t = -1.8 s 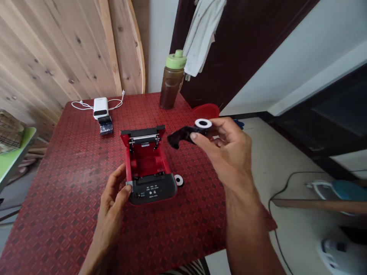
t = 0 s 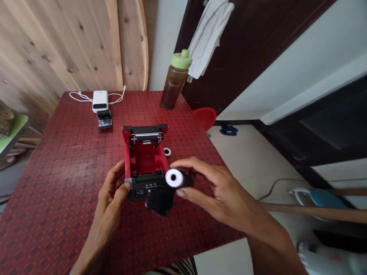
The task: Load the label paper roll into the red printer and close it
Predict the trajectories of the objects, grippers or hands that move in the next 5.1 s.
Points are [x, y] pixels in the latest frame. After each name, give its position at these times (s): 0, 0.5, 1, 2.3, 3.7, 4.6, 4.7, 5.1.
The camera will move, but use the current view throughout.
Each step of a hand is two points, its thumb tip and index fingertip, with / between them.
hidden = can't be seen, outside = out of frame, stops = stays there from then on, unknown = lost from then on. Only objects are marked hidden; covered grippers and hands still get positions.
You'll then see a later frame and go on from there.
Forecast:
black label paper roll with white end: [178, 180] [142, 163] [144, 165] hidden hidden [146, 165] [146, 165] [142, 163]
left hand: [128, 177]/[126, 161] [128, 178]/[127, 161] [129, 178]/[127, 160] [131, 159]/[125, 154] [129, 177]/[126, 160] stops
right hand: [178, 188]/[170, 173] [146, 164]/[142, 166] [148, 162]/[144, 166] [160, 181]/[152, 181] [161, 198]/[165, 181] [172, 194]/[173, 175] [179, 183]/[175, 169] [144, 162]/[137, 164]

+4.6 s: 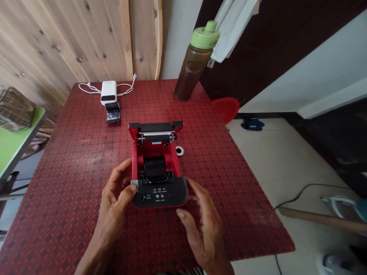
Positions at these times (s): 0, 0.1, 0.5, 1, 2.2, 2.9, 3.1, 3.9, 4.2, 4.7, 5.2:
black label paper roll with white end: [179, 151] [179, 151] [179, 151] [179, 151] [179, 151] [228, 155] [222, 173] [151, 159] [152, 161] [151, 161] [154, 165]
black label paper roll with white end: [154, 166] [154, 166] [150, 163] [151, 163] [189, 186] stops
left hand: [136, 180]/[133, 159] [136, 180]/[133, 160] [134, 181]/[133, 161] [135, 179]/[133, 160] [136, 178]/[133, 161] [136, 178]/[132, 161] [135, 180]/[132, 161] [135, 180]/[134, 162] [135, 179]/[134, 162] [135, 180]/[134, 162] [125, 134]/[131, 125]
right hand: [182, 201]/[185, 180] [192, 191]/[188, 175] [152, 161]/[145, 163] [158, 162]/[152, 165] [201, 175]/[196, 166] [209, 161]/[209, 148] [202, 185]/[207, 167] [158, 160]/[148, 160] [155, 158]/[149, 161] [158, 174]/[148, 182] [165, 180]/[155, 183]

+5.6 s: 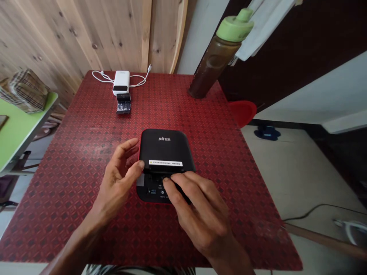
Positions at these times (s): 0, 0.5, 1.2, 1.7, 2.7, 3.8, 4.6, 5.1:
black label paper roll with white end: [161, 160] [161, 160] [161, 160] [161, 160] [161, 160] [158, 156] [190, 145] [189, 147]
left hand: [145, 157]/[140, 142] [145, 161]/[143, 143] [138, 173]/[138, 152] [141, 172]/[140, 151] [140, 171]/[140, 150] stops
right hand: [175, 189]/[165, 182] [174, 183]/[167, 180] [193, 201]/[201, 184] [179, 200]/[195, 180] [188, 200]/[200, 179] [163, 158]/[158, 159] [185, 148]/[187, 145] [196, 159]/[193, 142]

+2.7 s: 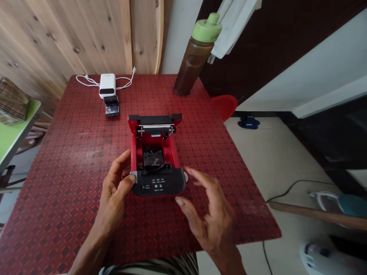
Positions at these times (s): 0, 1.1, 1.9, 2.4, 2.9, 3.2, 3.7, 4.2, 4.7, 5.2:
black label paper roll with white end: [153, 158] [149, 154] [179, 141] stops
black label paper roll with white end: [186, 177] [186, 177] [186, 177] [186, 177] [186, 178] [196, 178] [155, 164] [150, 156] [150, 156] [147, 154]
right hand: [180, 191]/[188, 170] [153, 155]/[149, 157] [175, 144]/[176, 141] [185, 153]/[182, 138] [181, 184]/[180, 173] [191, 185]/[192, 175] [169, 169]/[157, 166] [162, 156]/[153, 160] [159, 153]/[146, 153] [156, 166]/[147, 171]

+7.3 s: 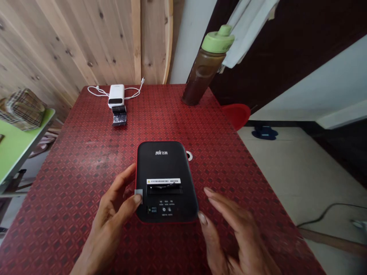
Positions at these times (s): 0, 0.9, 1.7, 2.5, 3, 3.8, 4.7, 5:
red and black label printer: [165, 182] [165, 181] [164, 180] [164, 178] [159, 176] [160, 177] [162, 174] [161, 177]
black label paper roll with white end: [189, 156] [189, 156] [189, 156] [189, 156] [189, 156] [188, 157] [175, 175] [156, 167]
black label paper roll with white end: hidden [161, 175] [157, 172] [243, 176] [198, 198] stops
right hand: [204, 216]/[206, 200] [191, 222]/[194, 203] [162, 171]/[154, 174] [223, 177]/[233, 164] [196, 204]/[190, 190] [185, 163]/[183, 155] [176, 184]/[172, 176] [165, 168]/[159, 170]

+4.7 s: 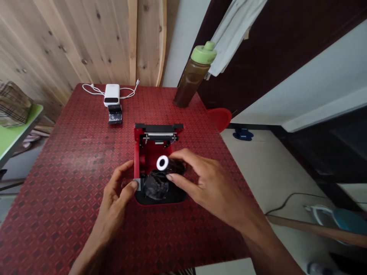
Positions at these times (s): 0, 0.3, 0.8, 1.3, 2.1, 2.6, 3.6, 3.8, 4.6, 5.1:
black label paper roll with white end: [170, 165] [152, 161] [151, 161] [153, 161] hidden hidden hidden hidden [156, 165] [150, 162]
left hand: [136, 176]/[135, 163] [137, 176]/[136, 163] [137, 176]/[135, 162] [134, 175]/[134, 163] [144, 166]/[138, 149] [144, 168]/[137, 150] [141, 179]/[136, 160] [141, 179]/[136, 160] [140, 179]/[136, 160] [138, 179]/[135, 161]
right hand: [169, 173]/[167, 167] [160, 162]/[155, 164] [158, 158]/[153, 161] [160, 172]/[155, 180] [175, 191]/[165, 189] [170, 189]/[168, 173] [183, 205]/[190, 188] [183, 204]/[190, 187] [190, 195]/[191, 181] [154, 159]/[148, 161]

